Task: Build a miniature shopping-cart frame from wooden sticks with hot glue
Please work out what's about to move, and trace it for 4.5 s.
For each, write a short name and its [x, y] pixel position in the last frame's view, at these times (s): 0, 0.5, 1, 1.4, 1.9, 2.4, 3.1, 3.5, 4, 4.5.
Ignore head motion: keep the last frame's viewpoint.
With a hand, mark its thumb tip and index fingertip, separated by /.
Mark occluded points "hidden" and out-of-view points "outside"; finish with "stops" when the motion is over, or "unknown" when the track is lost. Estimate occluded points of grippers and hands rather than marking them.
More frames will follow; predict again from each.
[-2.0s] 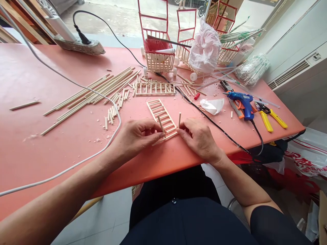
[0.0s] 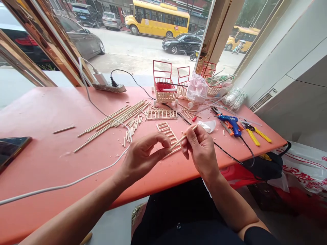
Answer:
wooden stick: [183, 137] [196, 126] [193, 130] [182, 137] [178, 141] [181, 137] [185, 140] [179, 144] [176, 142] [186, 141]
left hand: [170, 147]/[168, 151] [156, 132]/[153, 136] unknown
right hand: [188, 128]/[186, 138] [203, 118]/[201, 127] [196, 120]/[198, 133] [182, 131]/[187, 139] [176, 140]/[177, 146] [186, 131]/[187, 138] [188, 135]/[189, 140] [176, 144]/[178, 147] [174, 144]/[176, 147] [187, 138]/[185, 144]

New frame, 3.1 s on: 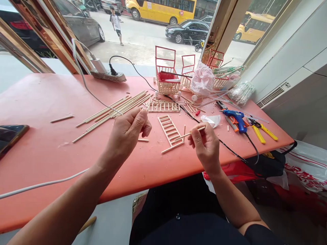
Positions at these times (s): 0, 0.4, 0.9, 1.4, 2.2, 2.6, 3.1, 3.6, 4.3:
wooden stick: [188, 134] [182, 138] [178, 136] [190, 135] [180, 137] [178, 138] [177, 138] [176, 138] [173, 139]
left hand: [147, 113]/[145, 129] [159, 136]/[161, 137] [168, 147]/[167, 150] [157, 136]/[163, 138] [164, 143]/[165, 149] [160, 140]/[160, 144] [153, 133]/[153, 137] [159, 139]/[160, 145] [169, 138]/[170, 141]
right hand: [193, 129]/[192, 135] [179, 138]/[180, 142] [176, 138]/[178, 141] [191, 132]/[188, 139] [177, 139]/[175, 139] [176, 138]/[174, 140] [174, 139]/[173, 141] stops

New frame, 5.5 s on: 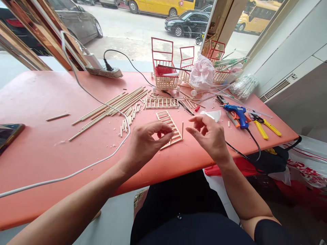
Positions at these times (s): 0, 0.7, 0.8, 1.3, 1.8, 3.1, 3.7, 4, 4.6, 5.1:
left hand: [170, 132]/[173, 135] [172, 136]/[172, 140] [172, 136]/[172, 141] [169, 137]/[168, 142] [167, 136]/[166, 142] [170, 138]/[168, 142] [168, 138]/[168, 143] stops
right hand: [185, 129]/[188, 124] [179, 135]/[185, 139] stops

